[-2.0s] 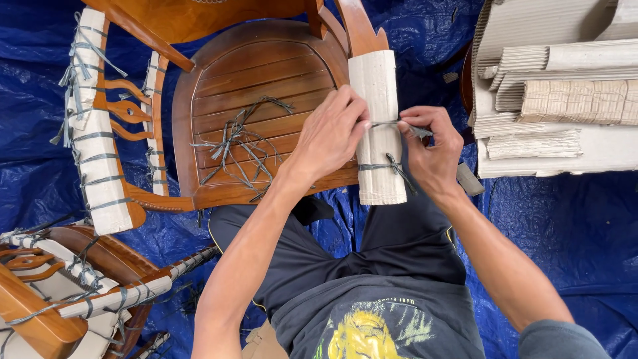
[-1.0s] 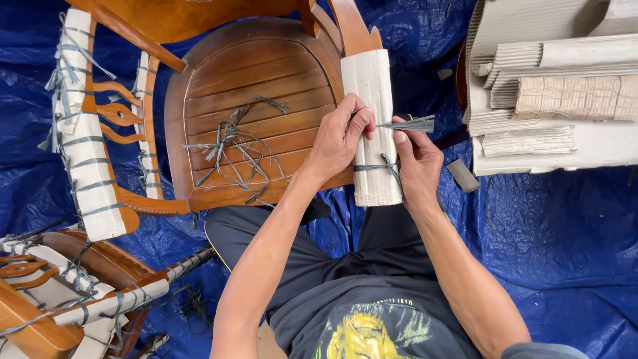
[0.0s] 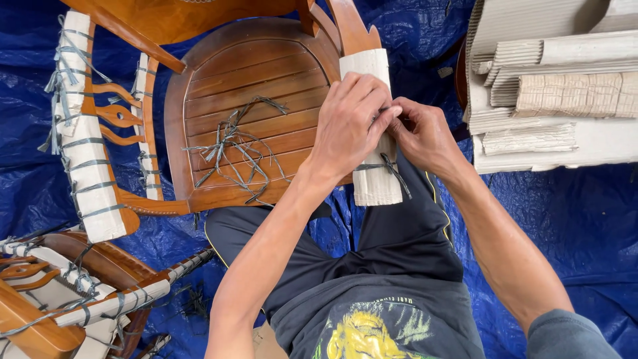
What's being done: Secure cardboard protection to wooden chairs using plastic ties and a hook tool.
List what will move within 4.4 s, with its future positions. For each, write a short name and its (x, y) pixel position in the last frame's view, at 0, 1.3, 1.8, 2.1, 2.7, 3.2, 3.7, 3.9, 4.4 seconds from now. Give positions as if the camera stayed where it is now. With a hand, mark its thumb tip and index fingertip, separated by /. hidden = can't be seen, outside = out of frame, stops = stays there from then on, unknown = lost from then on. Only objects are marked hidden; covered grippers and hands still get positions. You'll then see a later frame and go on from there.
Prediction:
gray plastic tie: (391, 110) (389, 119) (386, 120) (388, 120) (382, 119) (385, 122) (384, 123) (383, 117) (379, 126)
left hand: (397, 109)/(385, 106) (386, 127)/(383, 116) (383, 126)/(382, 115) (386, 128)/(383, 115) (383, 124)/(380, 113) (389, 134)/(377, 128) (387, 135)/(381, 132) (387, 135)/(380, 134) (366, 144)/(359, 136)
right hand: (384, 113)/(385, 115) (390, 117)/(386, 120) (390, 112)/(396, 110) (390, 110)/(395, 108) (389, 123)/(393, 118) (393, 123)/(392, 125) (393, 123)/(395, 125) (385, 116)/(392, 116) (405, 104)/(409, 104)

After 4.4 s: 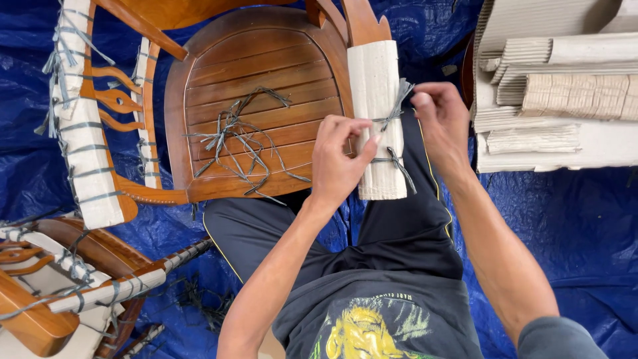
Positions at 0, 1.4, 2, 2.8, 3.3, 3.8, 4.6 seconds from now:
gray plastic tie: hidden hidden hidden hidden (141, 129) (442, 138) (410, 76)
bundle of gray plastic ties: (232, 131) (213, 57) (215, 125) (274, 123) (271, 110) stops
left hand: (372, 137)/(366, 128) (139, 52)/(148, 53) (151, 104)/(146, 81) unknown
right hand: (412, 99)/(415, 99) (427, 144)/(429, 144) (249, 149)/(246, 111) (269, 132)/(272, 138) (240, 147)/(237, 117) (525, 71)/(503, 80) (414, 74)/(408, 78)

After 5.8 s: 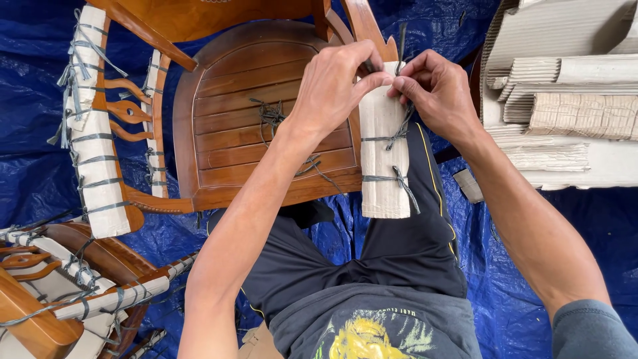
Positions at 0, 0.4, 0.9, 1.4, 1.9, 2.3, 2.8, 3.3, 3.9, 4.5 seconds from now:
gray plastic tie: (399, 68) (389, 74) (385, 68) (378, 76) (389, 84) (395, 89) (407, 96) (405, 94) (398, 88) (399, 90)
left hand: (393, 78)/(376, 71) (388, 67)/(371, 61) (381, 84)/(373, 56) (363, 101)/(362, 91) (375, 90)/(374, 89) (380, 86)/(387, 89) (383, 69)/(383, 81) (379, 70)/(369, 83) (378, 73)/(371, 84) (417, 58)/(400, 58)
right hand: (396, 76)/(402, 75) (386, 80)/(387, 79) (381, 75)/(378, 86) (381, 74)/(376, 83) (388, 80)/(388, 86) (407, 85)/(395, 77) (420, 93)/(419, 100) (411, 104)/(401, 96) (410, 75)/(407, 82) (394, 82)/(394, 89)

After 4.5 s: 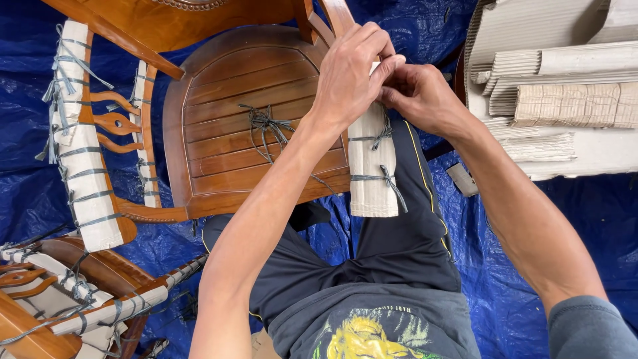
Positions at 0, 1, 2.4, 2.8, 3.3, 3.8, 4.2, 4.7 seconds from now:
left hand: (399, 61)/(383, 61) (376, 98)/(374, 72) (359, 91)/(360, 83) (297, 185)/(282, 167) (309, 204)/(291, 184) (311, 207)/(293, 186) (309, 205)/(292, 187) (308, 210)/(295, 194)
right hand: (379, 84)/(381, 91) (381, 98)/(378, 97) (412, 126)/(422, 109) (415, 197)/(422, 178) (381, 224)/(415, 190) (383, 220)/(380, 209) (349, 244)/(350, 233) (451, 168)/(449, 165)

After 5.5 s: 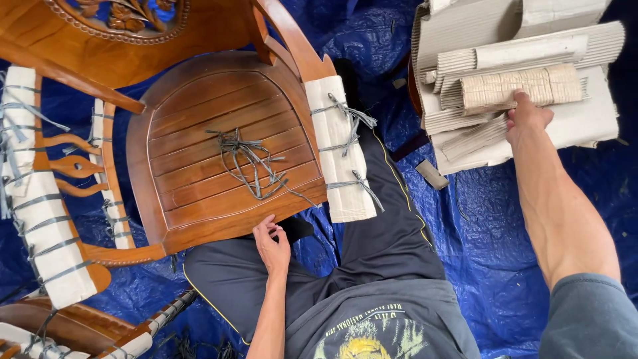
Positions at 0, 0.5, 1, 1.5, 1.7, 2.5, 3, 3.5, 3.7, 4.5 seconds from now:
brown corrugated cardboard piece: (521, 87) (490, 43) (292, 39) (281, 40) (324, 47) (288, 45) (285, 46) (303, 49) (301, 46) (297, 46)
left hand: (279, 228)/(273, 215) (273, 214)/(266, 204) (292, 96)/(271, 65) (322, 97)/(295, 61) (322, 107)/(300, 73) (323, 101)/(289, 73) (328, 104)/(290, 73) (294, 137)/(278, 123) (243, 160)/(238, 149) (227, 165)/(224, 161)
right hand: (517, 92)/(534, 105) (514, 27)/(534, 9) (295, 16)/(294, 8) (284, 38)/(300, 3) (302, 35)/(322, 20) (273, 31)/(289, 19) (259, 27)/(283, 23) (268, 26)/(291, 17) (268, 22)/(289, 14) (268, 34)/outside

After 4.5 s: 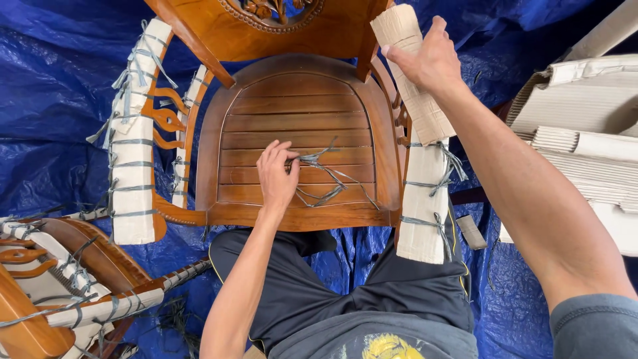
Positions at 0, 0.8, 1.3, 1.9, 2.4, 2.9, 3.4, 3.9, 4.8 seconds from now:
bundle of gray plastic ties: (309, 168) (319, 217) (328, 242) (316, 240) (327, 233) (319, 239) (315, 250) (316, 252) (289, 222)
brown corrugated cardboard piece: (414, 75) (386, 115) stops
gray plastic tie: hidden hidden hidden hidden hidden (359, 198) (357, 211) (392, 197) (416, 144)
left hand: (296, 160)/(295, 156) (310, 210)/(309, 196) (327, 246)/(322, 234) (315, 239)/(309, 233) (323, 238)/(318, 232) (321, 239)/(315, 231) (327, 243)/(323, 238) (314, 240)/(309, 236) (284, 220)/(280, 216)
right hand: (385, 52)/(441, 16) (347, 231)/(350, 209) (343, 225)/(333, 224) (328, 231)/(329, 224) (329, 222)/(335, 224) (353, 201)/(352, 209) (370, 191)/(365, 200) (433, 173)/(423, 180) (385, 185)/(383, 188)

